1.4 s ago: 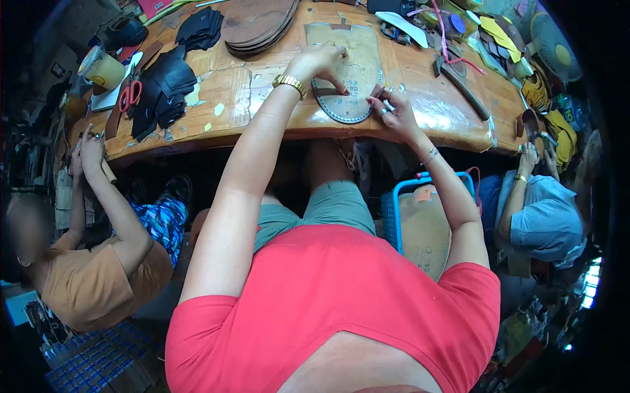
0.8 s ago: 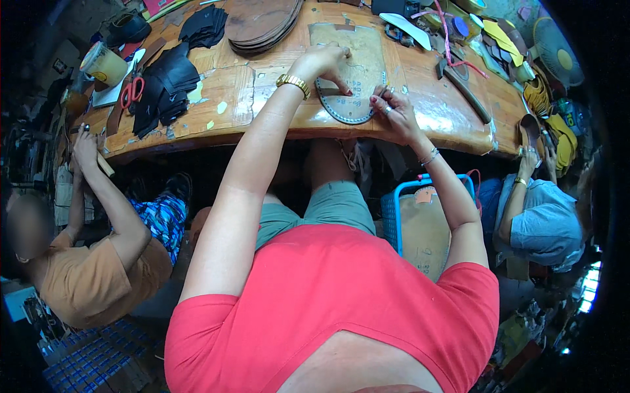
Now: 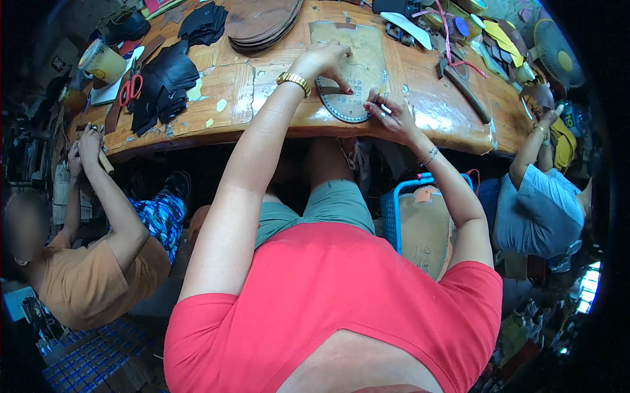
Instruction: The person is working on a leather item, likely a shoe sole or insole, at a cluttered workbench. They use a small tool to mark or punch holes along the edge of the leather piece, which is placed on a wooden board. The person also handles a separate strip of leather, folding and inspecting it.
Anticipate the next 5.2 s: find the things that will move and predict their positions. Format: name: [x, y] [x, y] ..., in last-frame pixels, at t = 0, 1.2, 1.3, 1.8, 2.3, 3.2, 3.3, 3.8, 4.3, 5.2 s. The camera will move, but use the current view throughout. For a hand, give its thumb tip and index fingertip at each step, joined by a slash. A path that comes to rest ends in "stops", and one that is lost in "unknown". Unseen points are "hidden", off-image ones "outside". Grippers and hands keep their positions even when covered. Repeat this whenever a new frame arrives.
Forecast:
thin silver marking pen: [383, 107] [372, 112] [369, 111] [362, 113] [358, 112] [349, 105] [346, 110] [343, 100] [340, 94] [343, 84]
left hand: [348, 95]/[348, 54] [346, 91]/[349, 53] [345, 91]/[349, 53] [346, 90]/[349, 55] [341, 82]/[348, 54] [337, 79]/[346, 54] [337, 78]/[345, 53] [334, 78]/[343, 53] [333, 75]/[344, 52] [324, 110]/[325, 71]
right hand: [367, 106]/[369, 107] [356, 108]/[359, 112] [355, 106]/[357, 110] [349, 108]/[351, 111] [344, 109]/[348, 110] [334, 102]/[336, 102] [333, 106]/[337, 104] [330, 97]/[332, 98] [326, 90]/[327, 92] [326, 82]/[326, 85]

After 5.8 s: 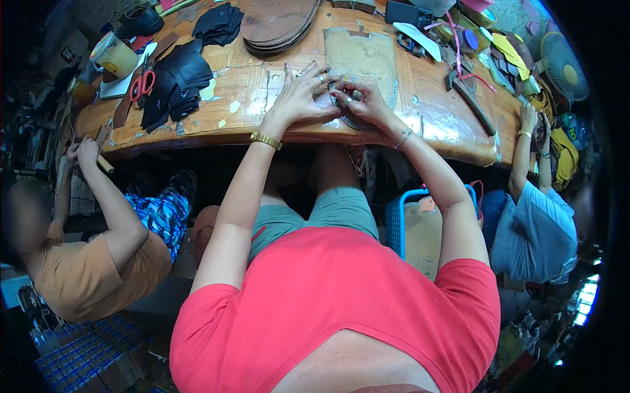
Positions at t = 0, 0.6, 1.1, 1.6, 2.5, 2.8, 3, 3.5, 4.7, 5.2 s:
thin silver marking pen: [348, 98] [345, 90] [349, 87] [343, 85] [348, 79] [349, 66] [346, 73] [346, 75] [342, 73] [345, 69]
left hand: [338, 113]/[337, 77] [339, 114]/[327, 62] stops
right hand: [335, 93]/[340, 93] [330, 88]/[332, 85] [333, 83]/[335, 83] [333, 79]/[334, 78] [341, 73]/[338, 77] [338, 61]/[336, 67] [336, 70]/[337, 76] [337, 68]/[335, 70] [333, 68]/[333, 68] [336, 64]/[335, 63]

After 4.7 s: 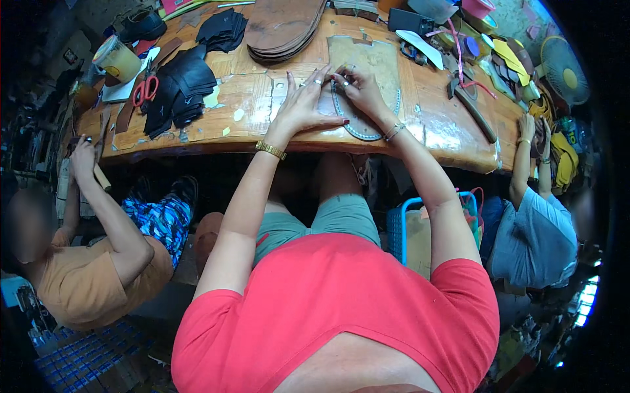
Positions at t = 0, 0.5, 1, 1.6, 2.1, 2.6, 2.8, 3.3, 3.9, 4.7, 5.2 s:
tan cardboard pattern template: [367, 81] [367, 81] [367, 81] [367, 81] [367, 81] [380, 87] [422, 93] [430, 109] stops
thin silver marking pen: [345, 82] [348, 78] [349, 76] [345, 79] [413, 84] [431, 92] [465, 117] [467, 136] [468, 140] [467, 139] hidden
brown rounded leather piece: hidden hidden hidden hidden hidden [356, 98] [356, 98] [373, 90] [305, 11] [286, 19] [285, 22]
right hand: [336, 77]/[336, 77] [340, 72]/[339, 72] [338, 71]/[338, 72] [337, 75]/[337, 74] [405, 77]/[404, 74] [416, 86]/[426, 80] [449, 105]/[459, 100] [452, 120]/[463, 115] [454, 123]/[463, 120] [452, 122]/[461, 117] [456, 117]/[464, 112]

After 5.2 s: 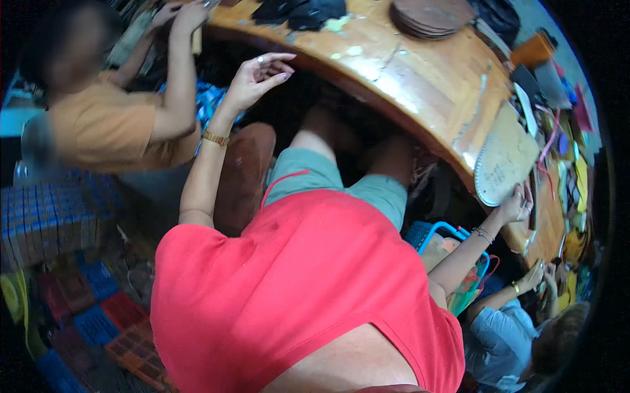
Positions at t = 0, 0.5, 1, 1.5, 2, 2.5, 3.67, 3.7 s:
thin silver marking pen: hidden hidden hidden hidden [520, 209] [530, 209] [497, 118] [497, 118]
brown rounded leather piece: [239, 185] [239, 185] [239, 187] [297, 93] [466, 91] [463, 100] [465, 95] [465, 95]
left hand: [286, 77]/[292, 58] [249, 169]/[238, 140] [250, 162]/[240, 146] [326, 73]/[340, 38] [433, 78]/[422, 46] [426, 82]/[434, 78] [428, 126]/[438, 92] [428, 126]/[439, 92]
right hand: [518, 184]/[526, 185] [521, 178]/[527, 179] [522, 179]/[528, 182] [520, 185]/[526, 188] [517, 189]/[523, 190] [535, 196]/[537, 191] [490, 112]/[487, 113] [489, 112]/[487, 113]

